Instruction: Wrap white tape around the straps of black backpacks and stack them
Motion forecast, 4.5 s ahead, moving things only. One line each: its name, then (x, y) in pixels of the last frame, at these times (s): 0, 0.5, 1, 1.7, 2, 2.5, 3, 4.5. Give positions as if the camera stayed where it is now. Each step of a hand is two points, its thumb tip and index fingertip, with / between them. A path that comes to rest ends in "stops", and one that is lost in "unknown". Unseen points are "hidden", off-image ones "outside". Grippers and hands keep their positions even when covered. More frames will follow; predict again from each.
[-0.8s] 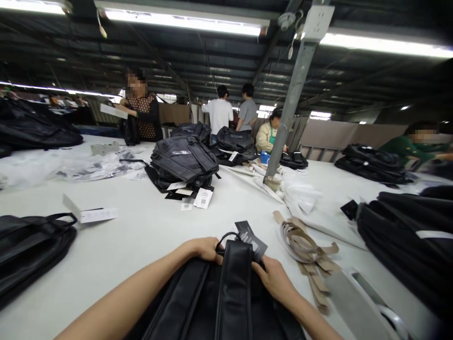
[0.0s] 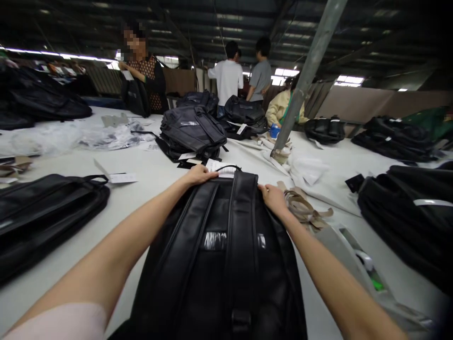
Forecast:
black backpack: (223, 260) (218, 287) (216, 283) (213, 306) (208, 307) (201, 302) (211, 285) (223, 291)
left hand: (219, 182)/(209, 188) (160, 260)/(168, 242) outside outside outside outside outside outside/(146, 309)
right hand: (258, 191)/(260, 199) outside/(268, 320) outside outside outside outside outside outside/(277, 333)

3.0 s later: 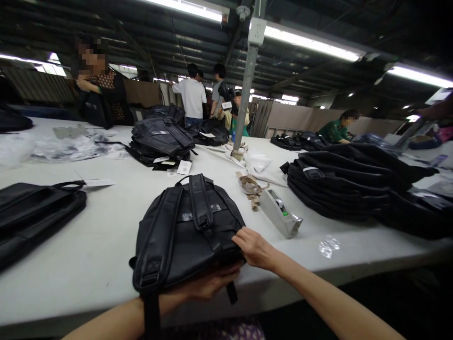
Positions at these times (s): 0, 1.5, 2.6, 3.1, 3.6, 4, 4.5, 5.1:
black backpack: (190, 230) (198, 230) (196, 232) (196, 238) (193, 247) stops
left hand: (217, 288)/(242, 274) (159, 256)/(148, 245) (177, 227)/(187, 230) (212, 193)/(221, 202) (209, 242)/(223, 230) (189, 234)/(200, 232) (181, 208)/(193, 208) (174, 196)/(186, 195)
right hand: (242, 247)/(235, 244) (237, 251)/(231, 244) (210, 209)/(207, 222) (224, 219)/(221, 224) (221, 227)/(217, 230) (221, 238)/(218, 242) (222, 239)/(220, 243) (223, 240)/(217, 239)

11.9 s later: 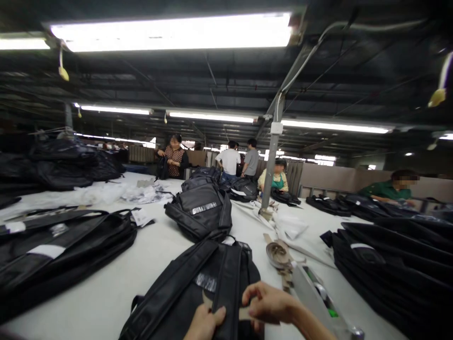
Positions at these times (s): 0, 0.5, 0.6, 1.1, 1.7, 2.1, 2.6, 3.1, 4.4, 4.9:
black backpack: (200, 295) (198, 308) (197, 309) (196, 308) (197, 307) stops
white paper strip: (241, 313) (242, 305) (242, 304) (231, 295) (220, 306) (221, 306) (219, 303) (222, 306) (219, 310) (216, 307)
right hand: (251, 319)/(245, 310) (250, 300)/(246, 301) (248, 295)/(243, 301) (236, 296)/(237, 304) (229, 299)/(234, 305) (232, 305)/(238, 292) (228, 301)/(238, 287) (230, 300)/(229, 296) (221, 308)/(217, 315) (223, 311)/(218, 313)

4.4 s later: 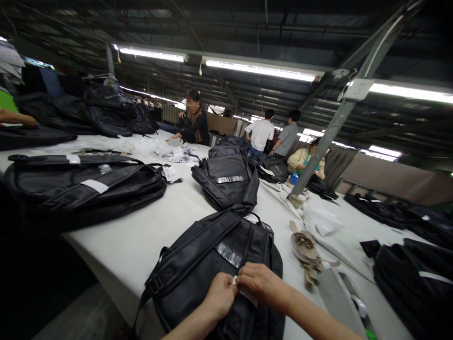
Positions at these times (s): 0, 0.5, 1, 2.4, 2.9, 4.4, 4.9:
black backpack: (216, 274) (215, 271) (215, 272) (225, 257) (223, 258) (211, 274) (214, 272)
piece of clear tape: hidden hidden hidden hidden outside (242, 286) (247, 286)
left hand: (241, 288)/(233, 294) (238, 290)/(241, 292) (239, 285)/(238, 288) (249, 285)/(244, 286) (247, 285)/(242, 283) (247, 282)/(242, 292) (247, 282)/(244, 287)
right hand: (242, 285)/(236, 289) (244, 289)/(237, 287) (257, 310)/(236, 288) unknown

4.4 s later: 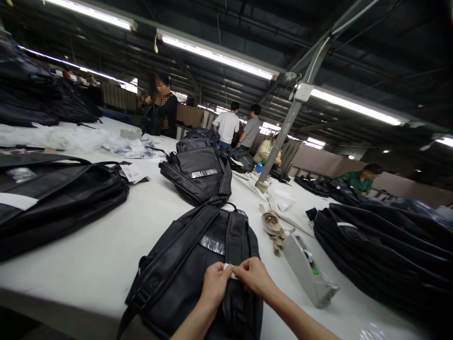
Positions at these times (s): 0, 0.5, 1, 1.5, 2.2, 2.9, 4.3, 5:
black backpack: (200, 269) (203, 266) (211, 269) (241, 274) (255, 274) (267, 289) (259, 279) (260, 298)
white paper strip: (230, 271) (235, 269) (241, 271) (262, 255) (268, 256) stops
left hand: (234, 265)/(230, 275) (235, 266)/(232, 271) (207, 249)/(206, 256) (191, 284)/(185, 293) outside/(259, 321) (211, 269)/(219, 273) (200, 216)/(219, 229) (224, 208)/(230, 201)
right hand: (235, 267)/(241, 282) (241, 263)/(245, 255) (256, 299)/(259, 276) (304, 321)/(290, 288) (249, 328)/(240, 318) (224, 296)/(212, 285) (219, 298)/(209, 289) (238, 194)/(222, 213)

